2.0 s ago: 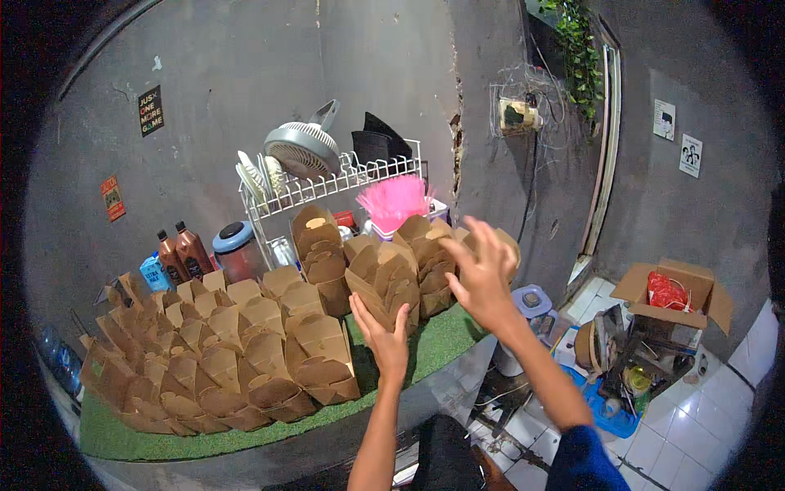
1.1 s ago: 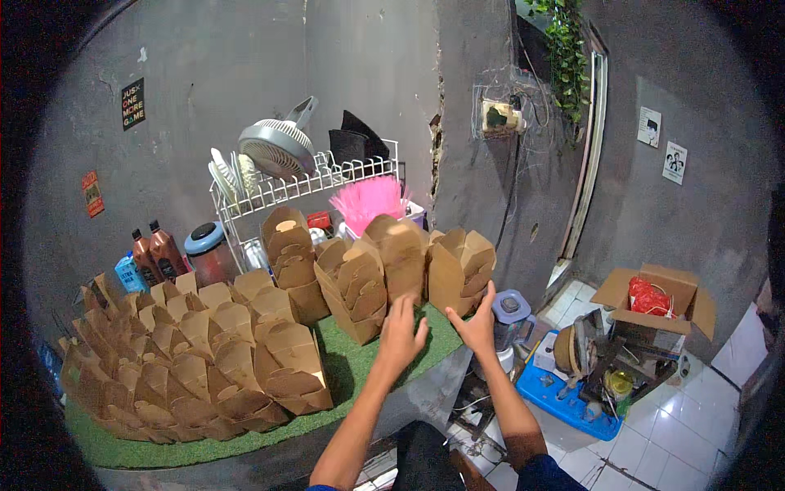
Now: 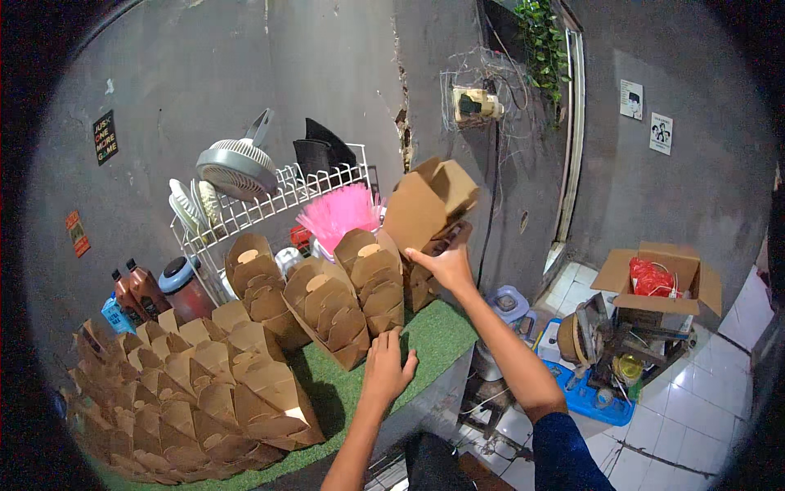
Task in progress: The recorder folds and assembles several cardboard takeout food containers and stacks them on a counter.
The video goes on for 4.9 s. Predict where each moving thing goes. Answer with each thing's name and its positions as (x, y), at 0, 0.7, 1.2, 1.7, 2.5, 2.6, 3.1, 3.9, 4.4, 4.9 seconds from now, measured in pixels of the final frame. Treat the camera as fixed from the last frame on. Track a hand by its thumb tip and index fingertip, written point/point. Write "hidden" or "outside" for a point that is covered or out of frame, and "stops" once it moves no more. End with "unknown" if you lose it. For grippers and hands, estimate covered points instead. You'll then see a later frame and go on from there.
brown cardboard takeout box: (430, 211) (408, 225) (410, 224) (408, 221) (409, 226) (406, 226) (408, 245) (405, 254) stops
left hand: (412, 353)/(398, 328) (414, 352)/(404, 325) (415, 353)/(402, 325) (415, 354)/(402, 326) (415, 354)/(402, 327) (414, 354)/(402, 328) (416, 354)/(405, 331) (396, 341)/(376, 326) (400, 342)/(392, 335) outside
right hand: (405, 253)/(448, 217) (410, 273)/(444, 237) (415, 265)/(439, 238) (414, 270)/(438, 234) (424, 280)/(438, 249) (423, 267)/(441, 240) (407, 259)/(421, 208) (403, 302)/(440, 255) (400, 316)/(445, 266) (396, 328)/(426, 280)

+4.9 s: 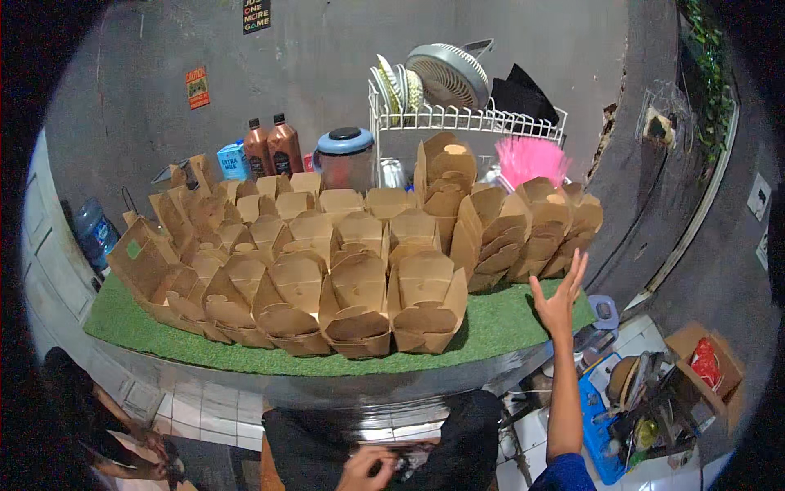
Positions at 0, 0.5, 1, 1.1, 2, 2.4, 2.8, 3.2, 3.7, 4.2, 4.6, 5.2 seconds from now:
brown cardboard takeout box: (428, 306) (428, 306) (437, 312) (459, 300) (424, 206) (423, 217) (420, 215) (416, 222) (418, 217) (421, 221) (418, 227) (409, 241)
left hand: (394, 461)/(392, 455) (319, 416)/(292, 396) (349, 371)/(318, 351) (351, 372)/(321, 354) (356, 378)/(333, 359) (355, 378)/(332, 359) (353, 378)/(333, 359) (350, 380)/(331, 360) (473, 316)/(427, 268) (475, 296)/(423, 263) (465, 301)/(432, 276) (465, 299)/(412, 262)
right hand: (534, 281)/(579, 251) (413, 371)/(473, 326) (415, 338)/(475, 310) (442, 342)/(525, 315) (419, 248)/(476, 231) (424, 245)/(492, 213) (417, 230)/(476, 199) (414, 226)/(466, 195) (437, 210)/(464, 191) (458, 220)/(477, 210) (459, 235)/(466, 217) (455, 253)/(458, 236)

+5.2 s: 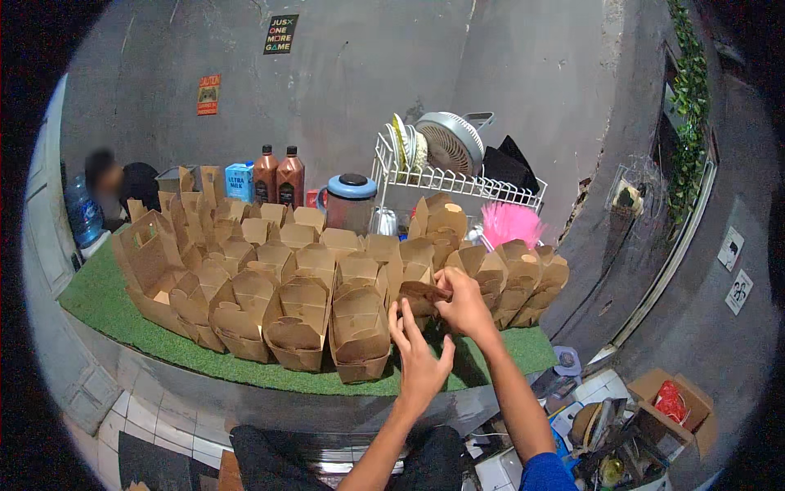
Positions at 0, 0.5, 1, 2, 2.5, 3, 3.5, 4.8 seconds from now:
brown cardboard takeout box: (361, 333) (361, 333) (358, 333) (368, 238) (360, 246) (368, 267) (356, 275) (356, 275)
brown cardboard takeout box: (298, 325) (298, 325) (298, 325) (298, 325) (298, 325) (298, 325) (298, 325) (313, 193)
left hand: (446, 336)/(406, 300) (444, 359)/(407, 318) (341, 443)/(319, 405) (392, 312)/(369, 282) (372, 319)/(354, 294) (377, 340)/(365, 299) (289, 374)/(270, 329) (267, 296)/(277, 280)
right hand: (440, 298)/(445, 283) (419, 291)/(415, 262) (361, 360)/(363, 317) (381, 223)/(381, 193) (365, 241)/(360, 210) (363, 285)/(354, 249) (340, 297)/(349, 247) (349, 226)/(359, 201)

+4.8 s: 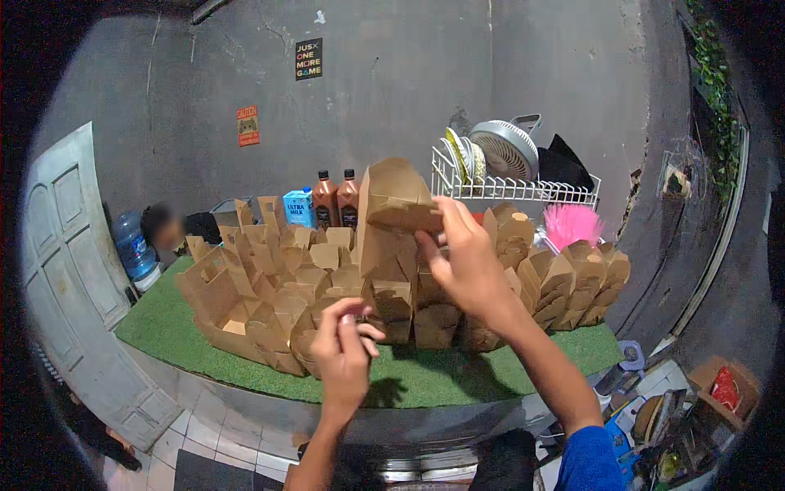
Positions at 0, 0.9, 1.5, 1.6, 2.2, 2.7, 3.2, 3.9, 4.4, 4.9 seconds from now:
brown cardboard takeout box: (392, 221) (384, 279) (387, 285) stops
brown cardboard takeout box: (318, 336) (318, 336) (318, 336) (318, 336) (317, 367) (331, 229) (340, 262) (342, 286) stops
brown cardboard takeout box: (276, 331) (276, 331) (276, 331) (276, 331) (276, 331) (276, 331) (276, 331) (276, 331) (280, 350) (247, 270)
left hand: (353, 321)/(360, 305) (388, 320)/(386, 303) (378, 389)/(368, 365) (341, 390)/(330, 374) (313, 433)/(305, 425) (353, 312)/(338, 291) (349, 318)/(344, 302) (280, 370)/(249, 350) (305, 367)/(248, 338) (271, 321)/(202, 295)
right hand: (429, 248)/(436, 224) (402, 284)/(407, 261) (370, 287)/(377, 251) (361, 298)/(365, 257) (365, 351)/(336, 315) (352, 216)/(350, 187) (349, 263)/(339, 248) (338, 309)/(343, 267) (292, 364)/(289, 341) (268, 255)/(264, 227)

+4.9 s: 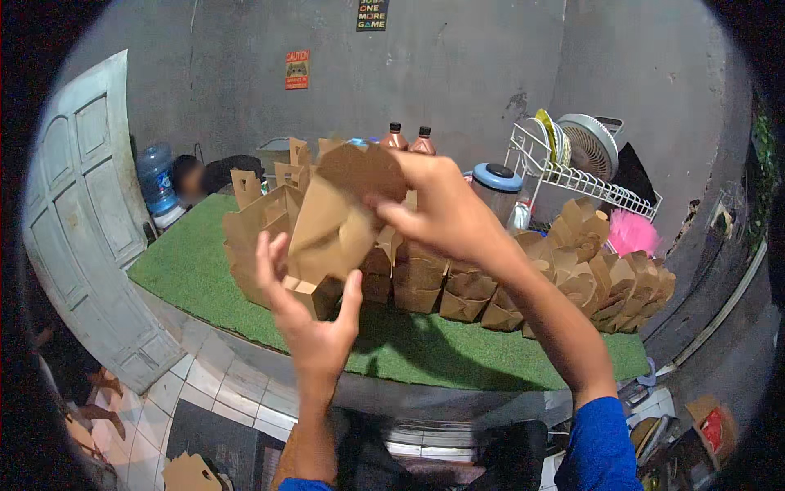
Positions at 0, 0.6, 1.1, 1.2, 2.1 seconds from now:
brown cardboard takeout box: (341, 218) (379, 203) (367, 240) stops
left hand: (353, 283)/(267, 242) (365, 265)/(356, 249) (359, 269)/(351, 251) (362, 271)/(341, 239) (389, 282)/(343, 242)
right hand: (373, 204)/(370, 169) (389, 196)/(399, 177) (372, 247)/(372, 237) (362, 241)/(370, 225) (545, 339)/(592, 311)

